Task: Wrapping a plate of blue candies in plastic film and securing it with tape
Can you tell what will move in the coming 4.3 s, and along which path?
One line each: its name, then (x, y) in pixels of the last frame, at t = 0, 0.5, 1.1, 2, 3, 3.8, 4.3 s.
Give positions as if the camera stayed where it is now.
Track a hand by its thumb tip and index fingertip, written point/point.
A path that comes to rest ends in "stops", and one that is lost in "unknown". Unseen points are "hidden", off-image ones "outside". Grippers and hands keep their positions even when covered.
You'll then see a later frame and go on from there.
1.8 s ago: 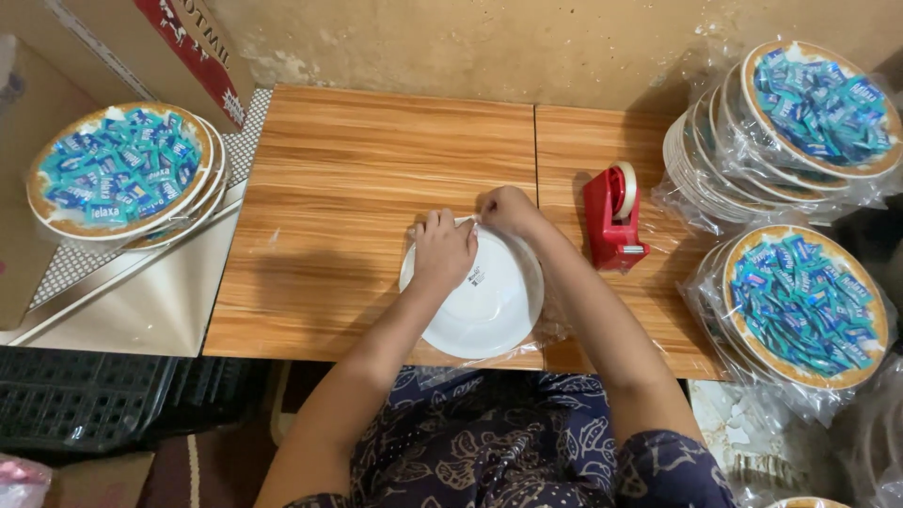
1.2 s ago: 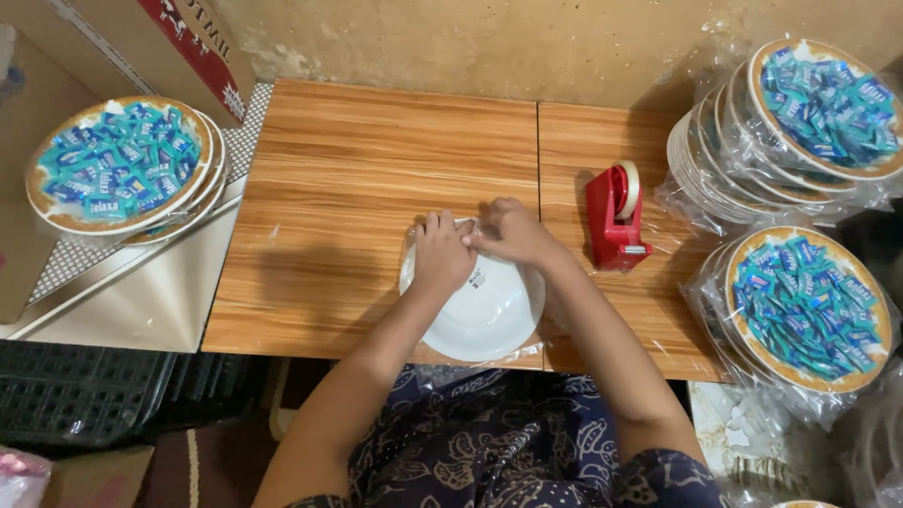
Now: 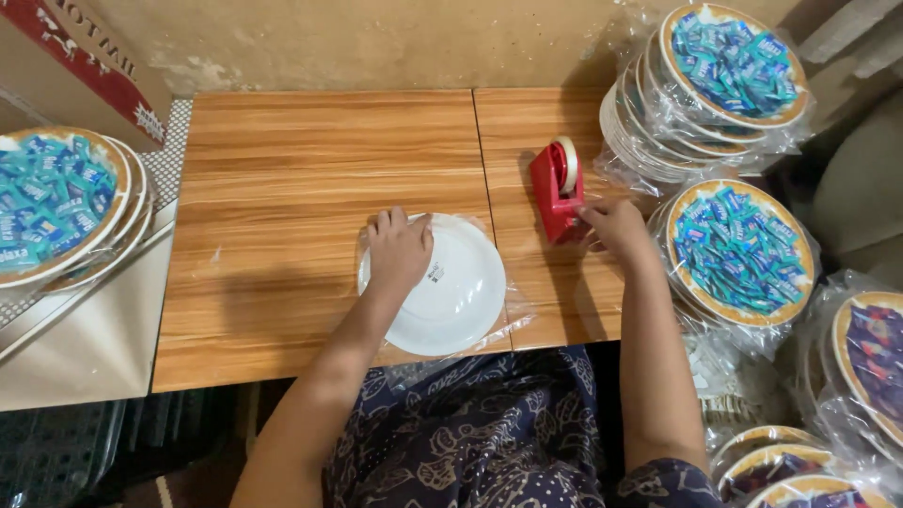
strip of clear tape: hidden (586, 227) (588, 234) (442, 210) (445, 207) (441, 206) (438, 212)
right hand: (581, 212)/(579, 211) (592, 227)/(591, 231) (588, 235)/(591, 242) (451, 201)/(445, 198) (456, 191)/(451, 204) (451, 194)/(446, 197) (442, 191)/(437, 213)

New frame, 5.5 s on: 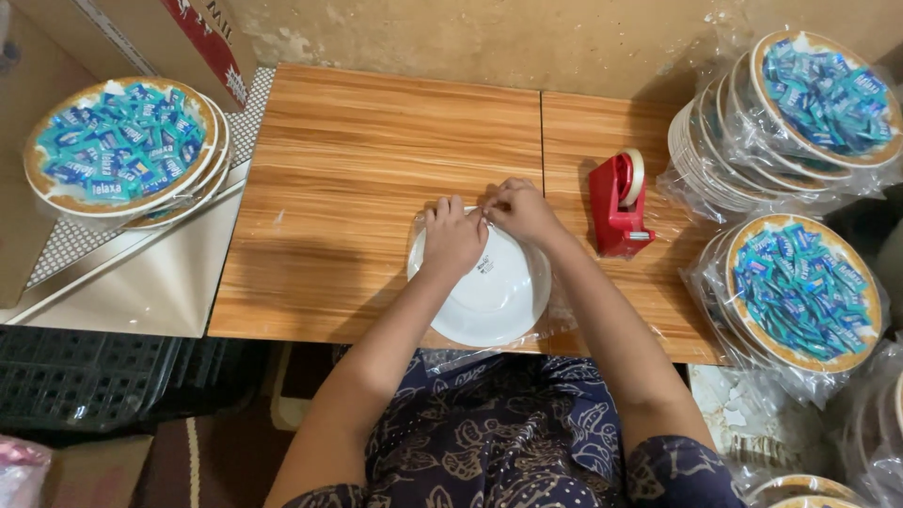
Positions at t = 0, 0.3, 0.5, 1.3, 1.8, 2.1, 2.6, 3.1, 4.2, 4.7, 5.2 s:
left hand: (483, 223)/(480, 217) (483, 222)/(481, 215) (481, 222)/(480, 213) (484, 224)/(483, 215) (436, 237)/(422, 215) (456, 217)/(452, 203) (453, 204)/(454, 206) (457, 206)/(458, 211) (465, 236)/(461, 216) (462, 240)/(460, 221) (463, 238)/(462, 227)
right hand: (485, 212)/(486, 208) (488, 213)/(490, 214) (488, 217)/(493, 219) (491, 238)/(489, 222) (502, 240)/(519, 213) (520, 254)/(531, 240) (481, 220)/(477, 219) (476, 228)/(474, 228) (477, 227)/(474, 221) (476, 230)/(472, 227) (607, 194)/(613, 184)

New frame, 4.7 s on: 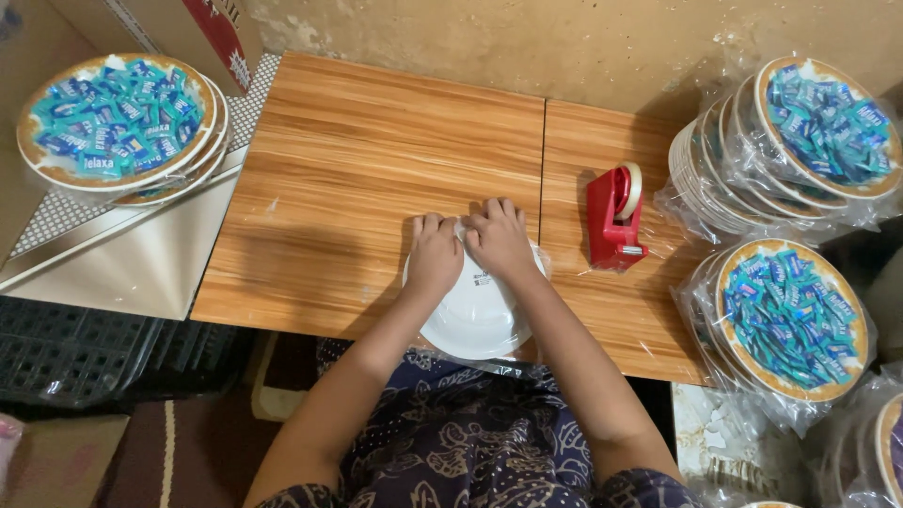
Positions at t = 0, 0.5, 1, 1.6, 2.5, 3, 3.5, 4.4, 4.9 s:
strip of clear tape: hidden hidden hidden (634, 264) (473, 211) (466, 220) (467, 220) hidden hidden
right hand: (471, 234)/(467, 230) (604, 208)/(611, 198) (633, 235)/(630, 239) (633, 263)/(626, 276) (476, 211)/(480, 218) (469, 223)/(478, 223) (467, 223)/(489, 201) (481, 228)/(494, 232) (508, 244)/(515, 223)

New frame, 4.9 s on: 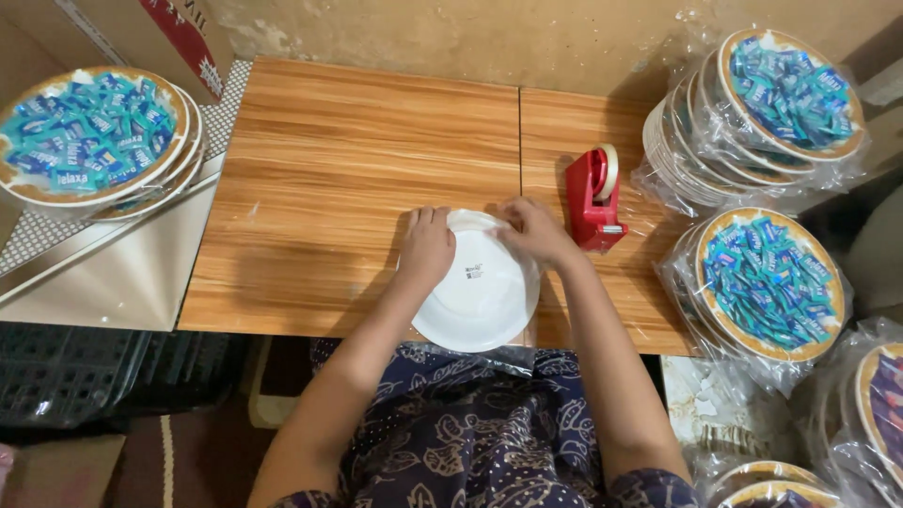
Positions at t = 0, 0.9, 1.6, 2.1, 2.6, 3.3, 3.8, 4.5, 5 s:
white plate in clear plastic film: (468, 281) (445, 251) (451, 290) stops
left hand: (447, 231)/(448, 213) (413, 234)/(408, 214) (426, 207)/(425, 204) (443, 198)/(448, 195) (450, 204)/(453, 195) (450, 186)/(455, 191) (450, 198)/(453, 202) (451, 199)/(454, 202) (452, 208)/(455, 204)
right hand: (492, 233)/(497, 212) (507, 249)/(514, 253) (481, 217)/(481, 213) (462, 206)/(462, 199) (461, 203)/(461, 190) (469, 202)/(463, 197) (461, 209)/(460, 197) (465, 208)/(462, 202) (451, 233)/(448, 226)

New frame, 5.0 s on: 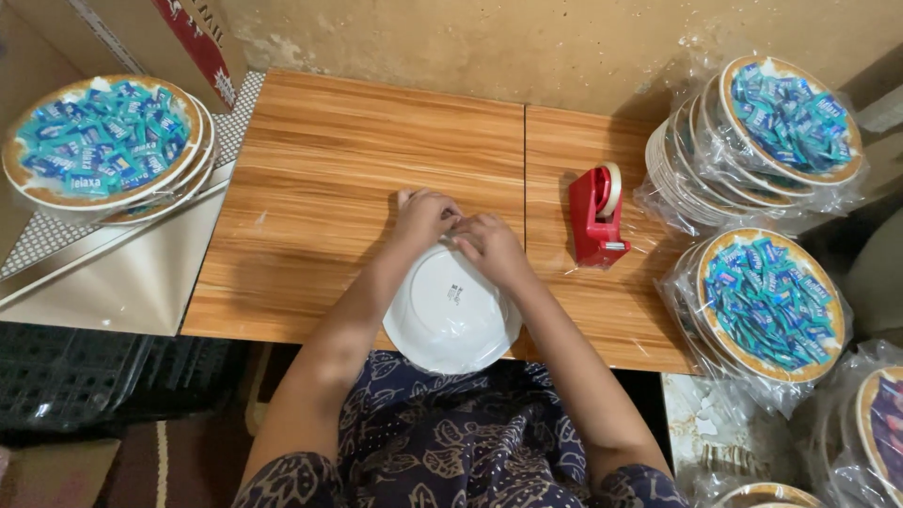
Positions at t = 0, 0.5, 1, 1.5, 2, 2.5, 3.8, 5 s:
strip of clear tape: hidden hidden hidden hidden hidden hidden (619, 250) (507, 210)
left hand: (456, 218)/(459, 214) (447, 206)/(452, 205) (448, 221)/(452, 218) (447, 224)/(450, 223) (444, 229)/(449, 228) stops
right hand: (455, 243)/(453, 235) (442, 245)/(446, 231) (466, 232)/(467, 221) (461, 225)/(457, 219) (462, 230)/(461, 227) (469, 230)/(468, 235) (624, 252)/(622, 256) (505, 210)/(507, 201)

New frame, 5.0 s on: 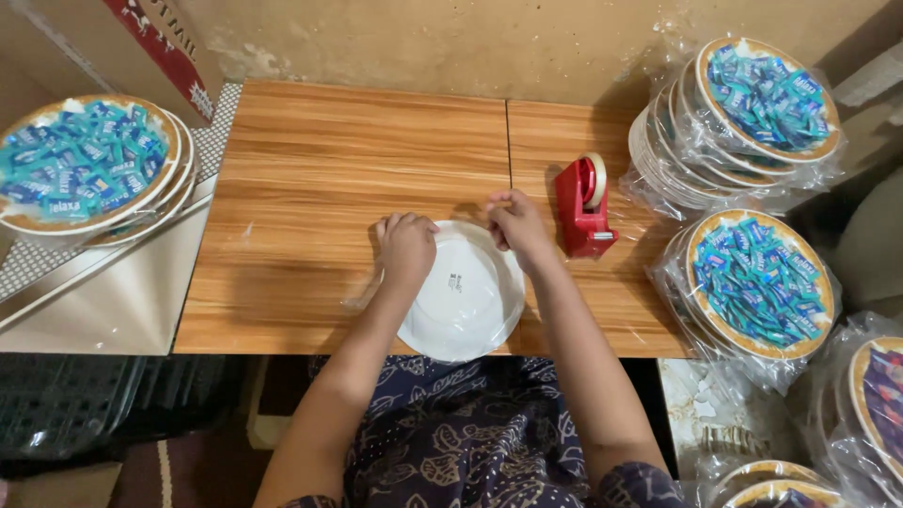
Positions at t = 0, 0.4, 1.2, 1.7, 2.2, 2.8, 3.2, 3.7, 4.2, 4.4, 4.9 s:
white plate in clear plastic film: (453, 289) (454, 291) (456, 292) (456, 295) (454, 295) (453, 296) (451, 296) (449, 289) (432, 275) (434, 279) (447, 304)
strip of clear tape: (492, 207) (449, 221) (446, 222) hidden hidden hidden hidden hidden hidden hidden hidden
left hand: (426, 230)/(434, 234) (429, 229)/(437, 233) (431, 231)/(439, 232) (431, 235)/(444, 234) (430, 232)/(440, 233) (434, 233)/(442, 233) (434, 233)/(442, 233) (379, 236)/(384, 224) (390, 240)/(382, 223) (390, 239)/(385, 227) (405, 233)/(402, 228)
right hand: (490, 208)/(492, 199) (456, 207)/(457, 207) (456, 203)/(446, 219) (472, 182)/(466, 192) (445, 226)/(445, 224) (449, 239)/(450, 237) (444, 263)/(445, 243) (451, 250)/(474, 230) (468, 258)/(502, 272) (476, 237)/(488, 234) (461, 231)/(462, 225)

